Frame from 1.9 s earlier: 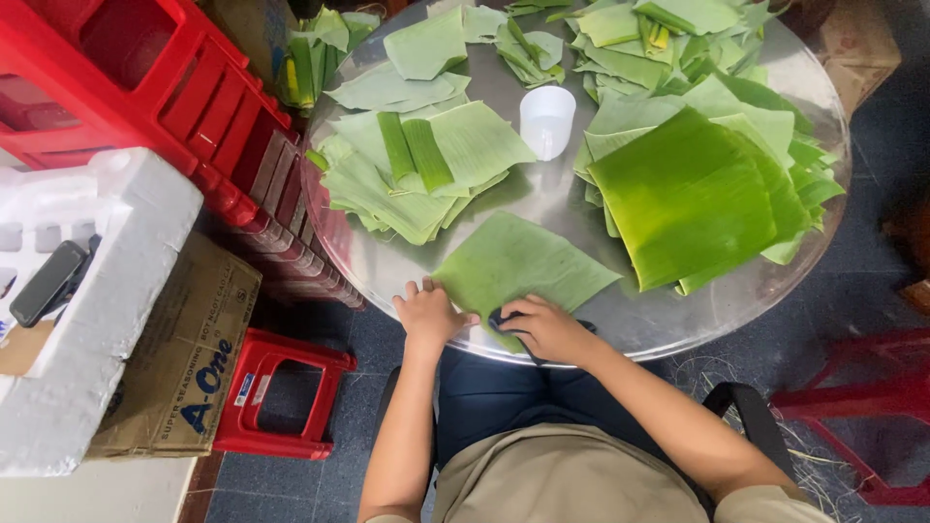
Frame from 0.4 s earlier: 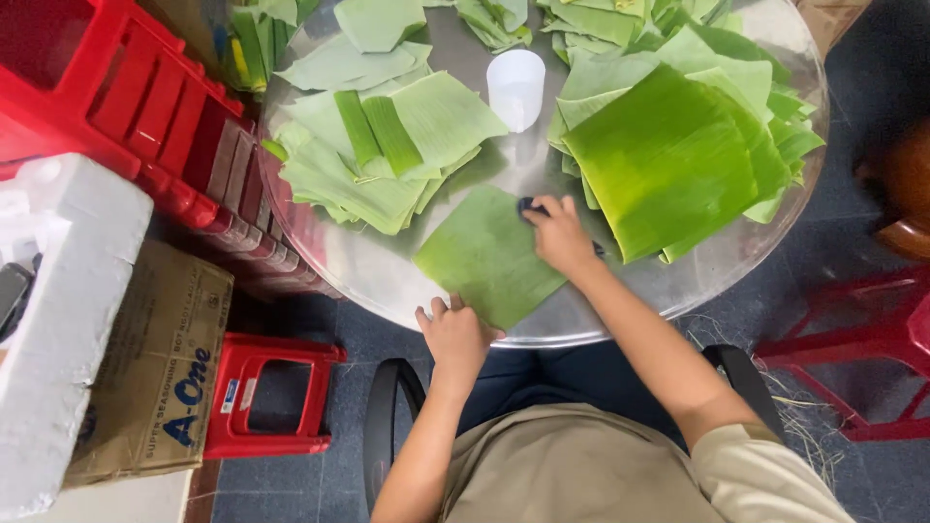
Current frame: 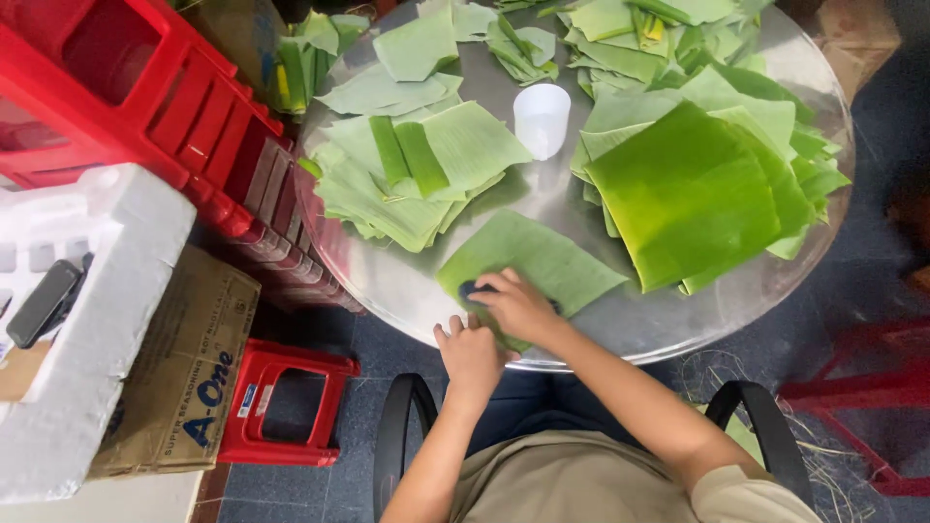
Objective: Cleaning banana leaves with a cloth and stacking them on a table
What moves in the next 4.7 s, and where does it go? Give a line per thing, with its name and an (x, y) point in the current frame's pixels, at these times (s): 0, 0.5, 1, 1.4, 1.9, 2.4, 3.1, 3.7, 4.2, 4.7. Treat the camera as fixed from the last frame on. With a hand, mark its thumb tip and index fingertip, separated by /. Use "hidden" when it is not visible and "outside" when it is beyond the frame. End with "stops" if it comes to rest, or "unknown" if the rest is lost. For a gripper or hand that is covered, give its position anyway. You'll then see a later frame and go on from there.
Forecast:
dark blue cloth: (477, 292) (471, 280) (550, 222) (477, 266) (444, 285) (552, 223) (574, 241) (590, 290) (592, 284) (717, 356)
square banana leaf piece: (529, 273) (527, 272) (512, 276) (526, 276) (527, 273) (511, 278) (513, 278) (528, 284) (528, 286) (546, 300)
left hand: (511, 360)/(484, 332) (509, 355)/(482, 330) (513, 356)/(482, 326) (513, 356)/(481, 327) (508, 356)/(482, 332) (510, 357)/(480, 327) (516, 358)/(482, 330) (522, 366)/(490, 327) (520, 364)/(490, 328) (515, 358)/(521, 348)
right hand: (493, 305)/(473, 300) (484, 298)/(470, 295) (552, 242)/(542, 229) (490, 278)/(470, 271) (455, 299)/(440, 291) (551, 242)/(543, 226) (572, 263)/(565, 245) (602, 314)/(582, 301) (596, 310)/(585, 294) (728, 328)/(719, 319)

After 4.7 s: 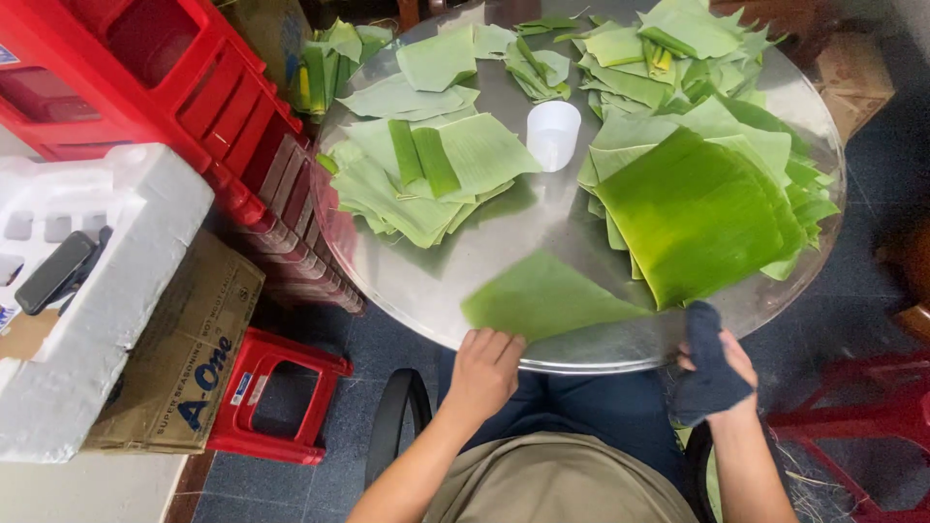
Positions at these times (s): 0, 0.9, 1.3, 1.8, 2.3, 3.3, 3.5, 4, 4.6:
dark blue cloth: (708, 370) (462, 268) (506, 210) (520, 241) (524, 282) (633, 436) (634, 434) (635, 428) (629, 420)
square banana leaf piece: (549, 299) (529, 282) (523, 287) (520, 288) (522, 285) (653, 180) (700, 164) (692, 206) (692, 206)
banana leaf piece with curled edge: (475, 155) (475, 155) (475, 155) (475, 155) (475, 155) (475, 155) (475, 155) (478, 149) (514, 195)
left hand: (516, 353)/(522, 345) (456, 308)/(457, 308) (458, 311)/(458, 304) (458, 313)/(458, 307) (462, 309)/(457, 306) (563, 215)/(567, 200) (618, 186)/(610, 155) (484, 181)/(479, 166) (484, 249)/(440, 218)
right hand: (720, 343)/(712, 334) (464, 293)/(457, 279) (509, 230)/(501, 219) (524, 260)/(517, 253) (527, 314)/(515, 297) (599, 409)/(593, 413) (600, 405)/(592, 405) (600, 405)/(592, 405) (604, 395)/(594, 395)

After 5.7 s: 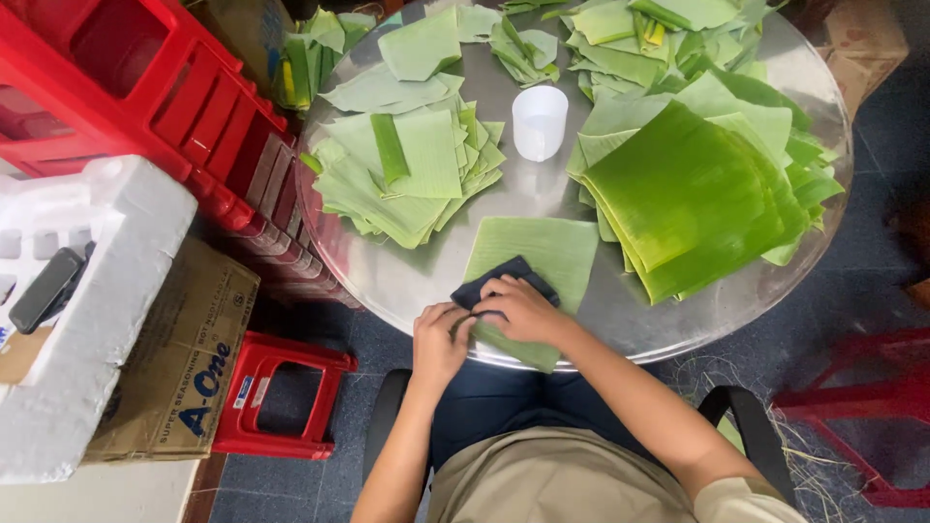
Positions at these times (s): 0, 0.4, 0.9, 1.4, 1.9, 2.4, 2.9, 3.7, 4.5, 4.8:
dark blue cloth: (504, 285) (496, 276) (511, 256) (520, 278) (507, 277) (517, 284) stops
white plastic cup: (539, 122) (539, 122) (539, 122) (539, 122) (539, 122) (539, 122) (538, 120) (523, 197) (528, 241) (533, 243)
left hand: (473, 318)/(471, 314) (478, 264)/(475, 238) (523, 295)/(508, 252) (514, 296)/(498, 245) (506, 234)/(496, 236) (496, 283)/(490, 265) (499, 315)/(490, 273) (494, 308)/(479, 270) stops
right hand: (484, 317)/(475, 313) (493, 258)/(488, 248) (525, 223)/(512, 218) (514, 244)/(507, 229) (506, 284)/(508, 232) (541, 200)/(545, 175) (529, 153)/(541, 134) (545, 206)/(544, 189) (545, 260)/(543, 251) (546, 261)/(544, 253)

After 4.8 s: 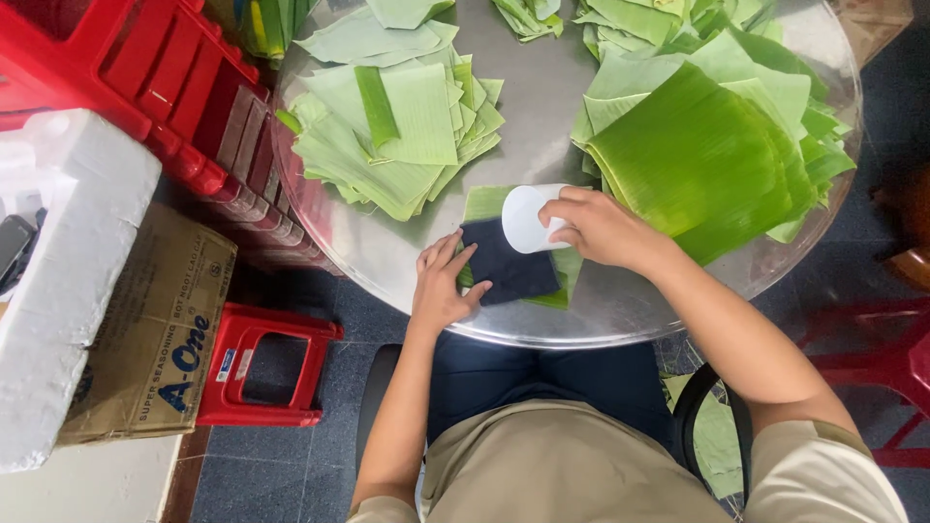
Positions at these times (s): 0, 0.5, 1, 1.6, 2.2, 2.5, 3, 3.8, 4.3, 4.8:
white plastic cup: (538, 218) (546, 219) (543, 225) (541, 187) (531, 200) (530, 205) (532, 205) (539, 116) (542, 98) (542, 98)
left hand: (491, 286)/(475, 247) (490, 287)/(475, 248) (490, 287)/(474, 248) (489, 288)/(474, 249) (491, 287)/(475, 249) (490, 288)/(475, 250) (491, 286)/(476, 248) (507, 300)/(495, 264) (507, 302)/(509, 287) (481, 286)/(493, 293)
right hand: (550, 237)/(548, 229) (554, 238)/(554, 228) (551, 241)/(549, 233) (559, 195)/(558, 173) (550, 223)/(548, 211) (546, 226)/(546, 217) (542, 227)/(544, 220) (551, 127)/(558, 114) (557, 160)/(560, 133) (563, 254)/(563, 246)

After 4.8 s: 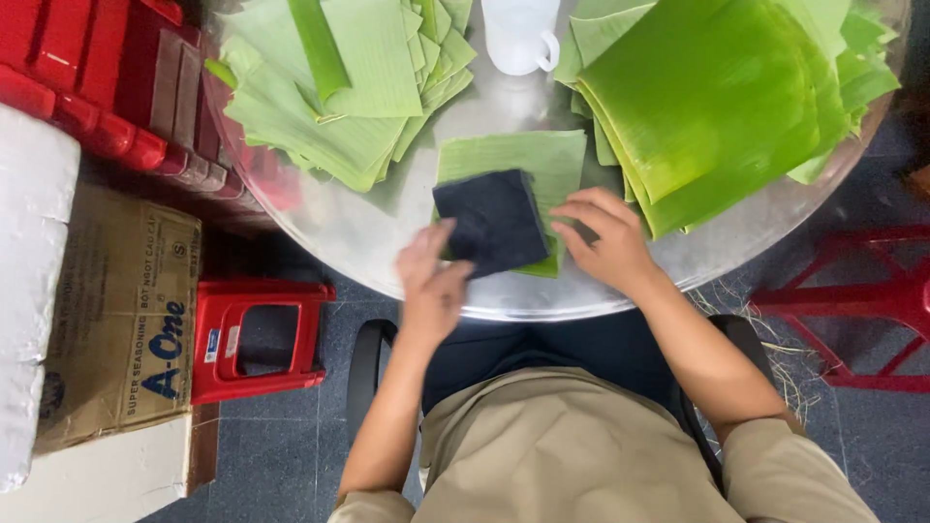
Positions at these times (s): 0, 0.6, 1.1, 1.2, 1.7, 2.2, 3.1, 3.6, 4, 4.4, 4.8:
dark blue cloth: (491, 222) (486, 216) (492, 197) (494, 190) (494, 183) (481, 196) (467, 140) (474, 131) (455, 163) (514, 141) (449, 178)
banana leaf piece with curled edge: (513, 193) (513, 193) (517, 195) (518, 193) (511, 210) (507, 215) (503, 206) (500, 211) (505, 209) (511, 202) (498, 213)
left hand: (461, 263)/(474, 270) (262, 369)/(243, 338) (460, 252)/(451, 215) (456, 255)/(456, 217) (444, 259)/(457, 250) (455, 283)/(403, 215) (450, 279)/(437, 218) (458, 293)/(442, 229) (459, 252)/(444, 201) (466, 255)/(454, 170) (465, 267)/(413, 171)
right hand: (551, 221)/(551, 213) (472, 278)/(459, 247) (473, 227)/(470, 213) (474, 219)/(472, 206) (469, 217)/(467, 202) (452, 229)/(445, 220) (442, 161)/(445, 151) (441, 150)/(456, 152) (434, 186)/(430, 160) (487, 149)/(486, 137) (430, 181)/(429, 168)

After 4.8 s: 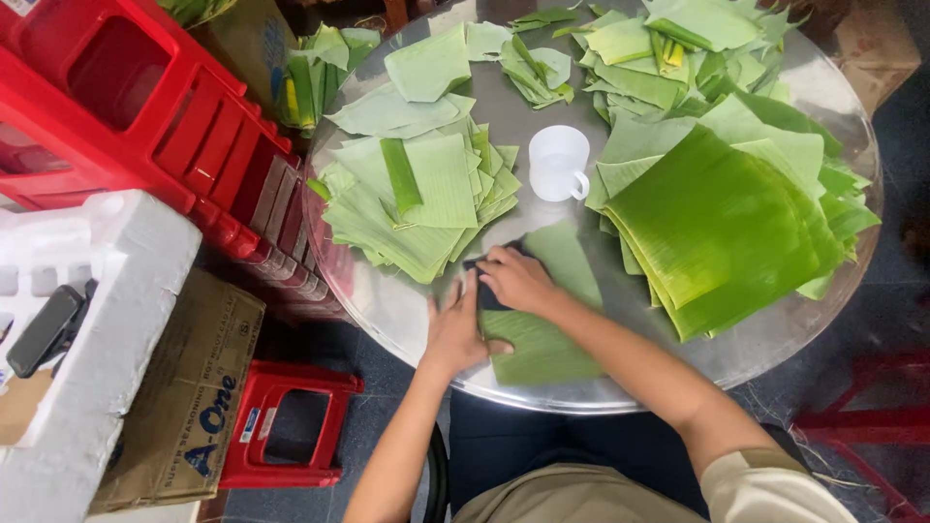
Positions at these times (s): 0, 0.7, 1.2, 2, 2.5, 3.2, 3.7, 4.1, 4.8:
dark blue cloth: (497, 278) (494, 269) (486, 292) (543, 347) (491, 310) (520, 228) (549, 275) (534, 316) (525, 230)
banana leaf piece with curled edge: (543, 308) (537, 306) (538, 290) (538, 292) (522, 297) (525, 310) (525, 305) (534, 304) (535, 311)
left hand: (514, 354)/(473, 268) (513, 355)/(460, 274) (516, 347)/(455, 266) (513, 344)/(473, 281) (544, 388)/(488, 325) (541, 387)/(484, 319) (544, 393)/(486, 322) stops
right hand: (480, 279)/(479, 268) (480, 272)/(478, 260) (475, 292)/(471, 277) (537, 338)/(542, 336) (493, 329)/(473, 302) (510, 236)/(498, 221) (550, 291)/(537, 276) (539, 338)/(538, 327) (525, 235)/(518, 221)

